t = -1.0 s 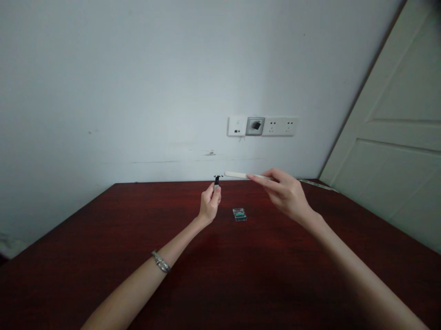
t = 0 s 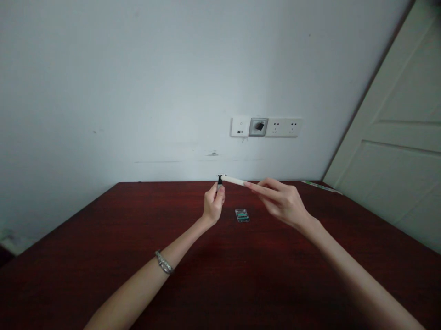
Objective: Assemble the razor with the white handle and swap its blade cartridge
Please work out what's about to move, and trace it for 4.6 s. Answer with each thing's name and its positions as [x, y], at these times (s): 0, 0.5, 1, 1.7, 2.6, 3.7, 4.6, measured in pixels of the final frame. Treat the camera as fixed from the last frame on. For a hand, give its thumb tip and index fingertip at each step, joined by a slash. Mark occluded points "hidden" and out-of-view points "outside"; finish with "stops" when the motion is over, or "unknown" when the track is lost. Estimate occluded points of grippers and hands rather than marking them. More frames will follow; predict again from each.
long white cleaning brush: [243, 183] [248, 180] [253, 177] [244, 185] [249, 179] [244, 184] [259, 170]
right hand: [261, 193]/[243, 185] [266, 191]/[251, 181] [270, 189]/[255, 180] [268, 192]/[250, 184] [271, 190]/[253, 181] [271, 192]/[250, 184] [272, 180]/[261, 169]

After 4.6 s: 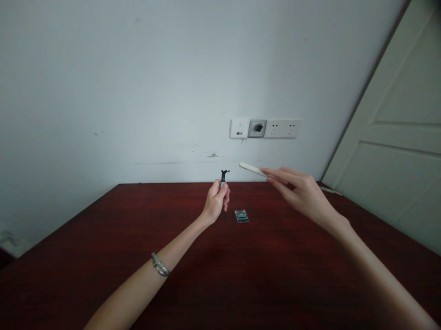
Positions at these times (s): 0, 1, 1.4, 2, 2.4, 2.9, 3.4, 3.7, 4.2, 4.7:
long white cleaning brush: [259, 171] [251, 166] [248, 171] [244, 177] [243, 179] [248, 173] [242, 179] [241, 180] [238, 179] [242, 177]
left hand: [229, 184]/[226, 191] [230, 178]/[230, 182] [234, 185]/[232, 192] [232, 188]/[230, 195] stops
right hand: [271, 181]/[261, 170] [265, 177]/[251, 165] [268, 183]/[250, 171] [264, 188]/[246, 177] [263, 188]/[247, 178] [265, 184]/[248, 173] [263, 187]/[246, 177] stops

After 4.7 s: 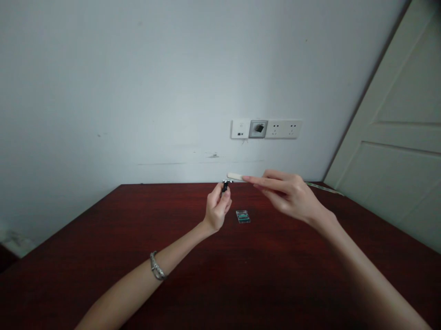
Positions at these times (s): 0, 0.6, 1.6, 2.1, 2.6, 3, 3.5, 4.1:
long white cleaning brush: [241, 178] [239, 180] [241, 181] [243, 181] [237, 191] [242, 188] [242, 184] [247, 178]
right hand: [261, 189]/[243, 180] [260, 190]/[242, 180] [263, 191]/[243, 182] [264, 191]/[246, 182] [262, 195]/[243, 187] [254, 193]/[242, 180] [252, 191]/[245, 185] [255, 186]/[248, 179]

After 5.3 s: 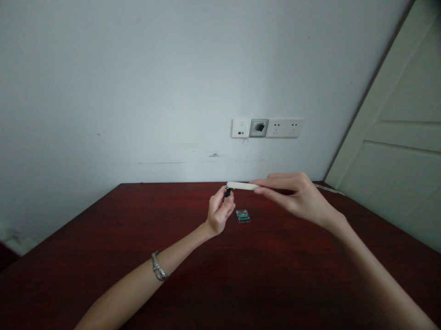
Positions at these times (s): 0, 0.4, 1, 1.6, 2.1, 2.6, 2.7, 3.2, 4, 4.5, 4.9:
long white cleaning brush: [250, 187] [247, 195] [245, 197] [258, 191] [251, 197] [253, 198] [246, 197] [247, 192] [247, 190] [247, 185] [245, 185]
left hand: [232, 196]/[232, 202] [232, 196]/[234, 199] [232, 195]/[233, 201] [231, 201]/[227, 205] [235, 203]/[227, 211] unknown
right hand: [260, 192]/[250, 190] [257, 198]/[245, 193] [256, 200]/[244, 195] [266, 197]/[255, 196] [262, 200]/[252, 200] [262, 198]/[257, 200] [254, 199]/[251, 200] [254, 196]/[251, 194] [254, 194]/[249, 197] [253, 193]/[246, 190] [254, 192]/[246, 189]

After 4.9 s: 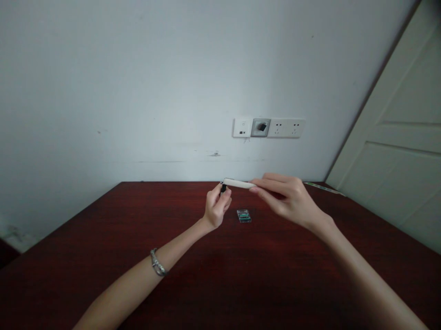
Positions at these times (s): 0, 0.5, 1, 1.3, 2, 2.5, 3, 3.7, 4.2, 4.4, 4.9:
black and silver razor handle: [223, 189] [223, 191] [225, 194] [227, 196] [225, 192] [223, 190] [223, 191] [223, 192] [225, 192] [225, 192] [215, 179]
long white cleaning brush: [247, 185] [245, 189] [247, 189] [261, 191] [262, 184] [253, 189] [261, 181] [248, 198] [244, 193] [245, 189] [256, 175]
left hand: [229, 190]/[227, 199] [230, 192]/[230, 197] [231, 195]/[230, 201] [233, 199]/[228, 206] unknown
right hand: [256, 192]/[247, 189] [254, 194]/[247, 192] [255, 194]/[249, 194] [267, 192]/[264, 196] [267, 190]/[265, 194] [260, 194]/[256, 192] [267, 188]/[263, 189] [256, 199]/[252, 199] [253, 197]/[247, 196] [254, 194]/[248, 194] [260, 180]/[259, 189]

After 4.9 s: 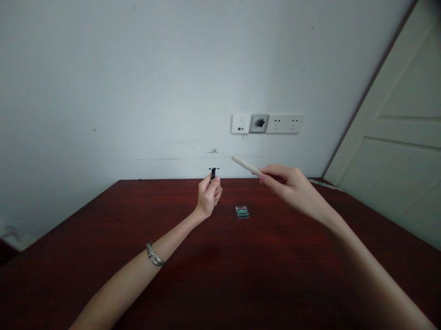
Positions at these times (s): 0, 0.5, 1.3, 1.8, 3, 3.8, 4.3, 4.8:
black and silver razor handle: [213, 175] [207, 166] [209, 169] stops
long white cleaning brush: [254, 171] [242, 192] [235, 227] stops
left hand: [220, 177]/[216, 188] [214, 170]/[208, 180] [216, 173]/[209, 183] stops
right hand: [258, 175]/[257, 184] [241, 195]/[242, 205] [233, 225]/[236, 229] [229, 224]/[231, 225] [245, 210]/[241, 210] stops

